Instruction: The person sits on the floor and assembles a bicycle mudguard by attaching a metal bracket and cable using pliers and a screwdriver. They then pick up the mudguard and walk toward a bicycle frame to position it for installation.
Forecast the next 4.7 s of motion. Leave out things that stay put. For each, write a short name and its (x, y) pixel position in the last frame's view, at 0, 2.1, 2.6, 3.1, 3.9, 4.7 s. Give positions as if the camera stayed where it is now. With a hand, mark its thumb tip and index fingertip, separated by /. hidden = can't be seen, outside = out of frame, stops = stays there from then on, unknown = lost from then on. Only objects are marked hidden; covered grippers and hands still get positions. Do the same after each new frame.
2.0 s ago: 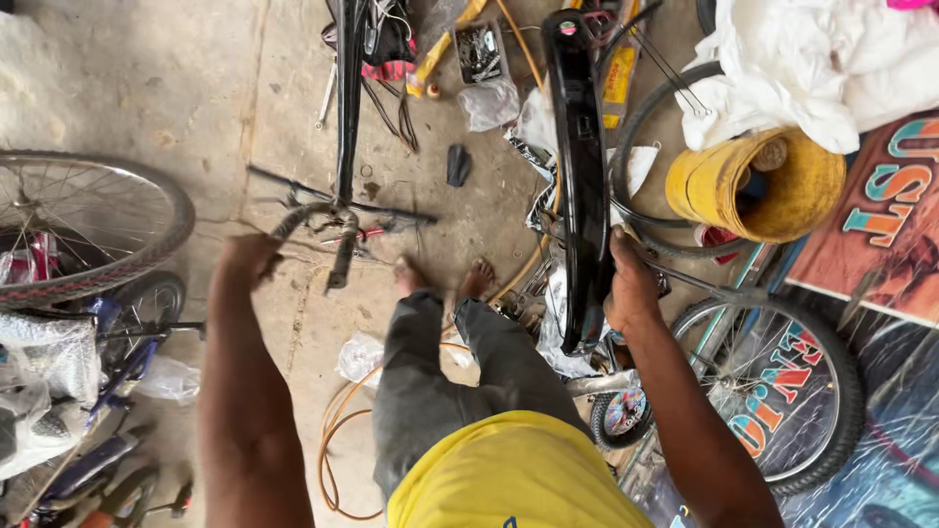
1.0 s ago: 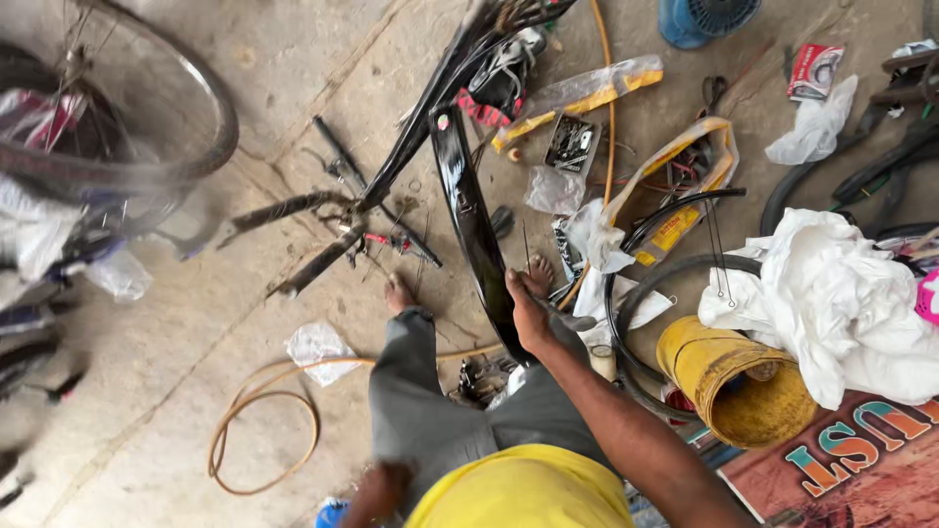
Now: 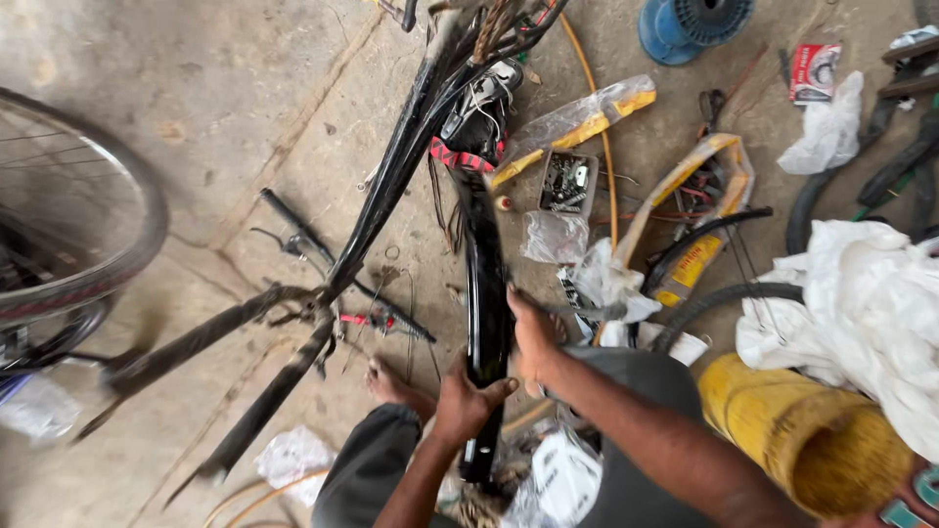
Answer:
glossy black bicycle mudguard: (487, 315) hidden (422, 278) (430, 302) (462, 339) (510, 333)
blue plastic spool: (690, 26) (705, 8) (631, 108) (501, 350) (496, 400) (496, 400)
right hand: (513, 290)/(503, 295) (704, 18)/(715, 9) (672, 102)/(688, 87) (497, 327)/(493, 324) (518, 295)/(516, 285) (525, 311)/(516, 293)

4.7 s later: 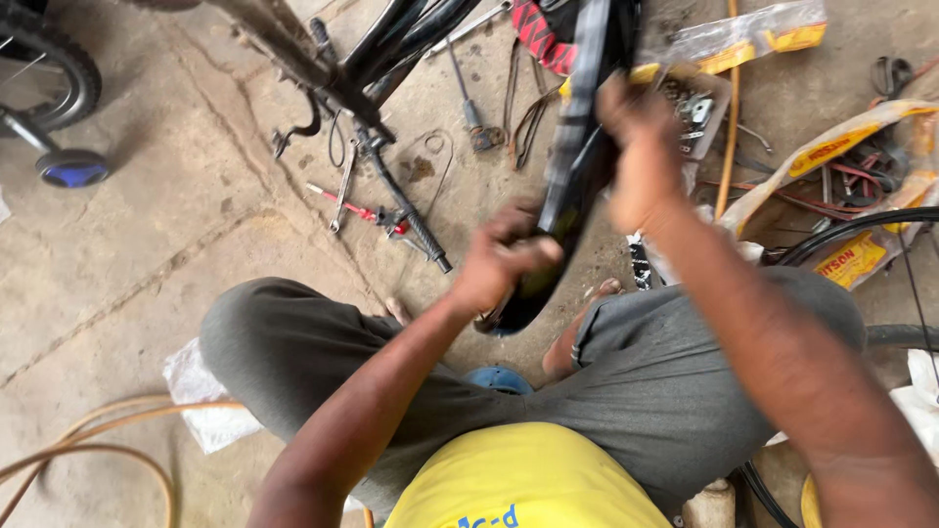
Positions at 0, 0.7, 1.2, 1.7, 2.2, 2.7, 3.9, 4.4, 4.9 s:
glossy black bicycle mudguard: (575, 169) (504, 138) (534, 84) (535, 65) (496, 74) (466, 29) (571, 91) (550, 128) (564, 131)
large metal scissors: (891, 82) (891, 82) (891, 82) (891, 82) (891, 82) (864, 109) (809, 57) (695, 79) (673, 82)
left hand: (546, 255)/(540, 240) (517, 169)/(531, 163) (550, 132)/(565, 128) (559, 115)/(566, 115) (518, 134)/(530, 144) (509, 120)/(517, 135) (528, 103)/(596, 148) (523, 111)/(571, 167) (550, 163)/(564, 156)
right hand: (622, 90)/(604, 99) (757, 88)/(768, 61) (702, 187)/(698, 181) (706, 196)/(726, 203) (852, 115)/(873, 113) (824, 144)/(865, 141) outside/(878, 14) (755, 45)/(689, 56) (654, 101)/(588, 124)

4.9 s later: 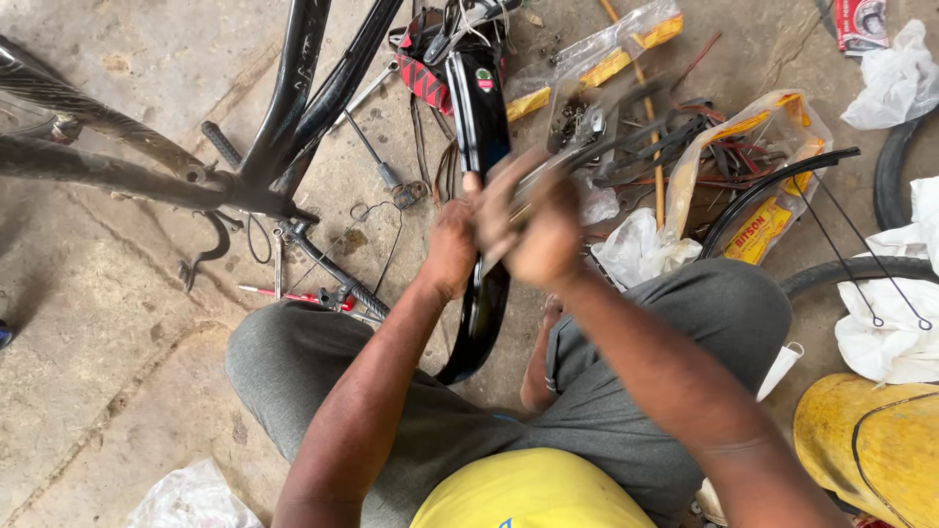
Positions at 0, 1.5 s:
glossy black bicycle mudguard: (487, 183) (510, 214)
large metal scissors: (565, 161) (619, 123)
left hand: (483, 217)/(495, 205) (498, 209)/(522, 251)
right hand: (556, 166)/(504, 193) (593, 149)/(565, 170)

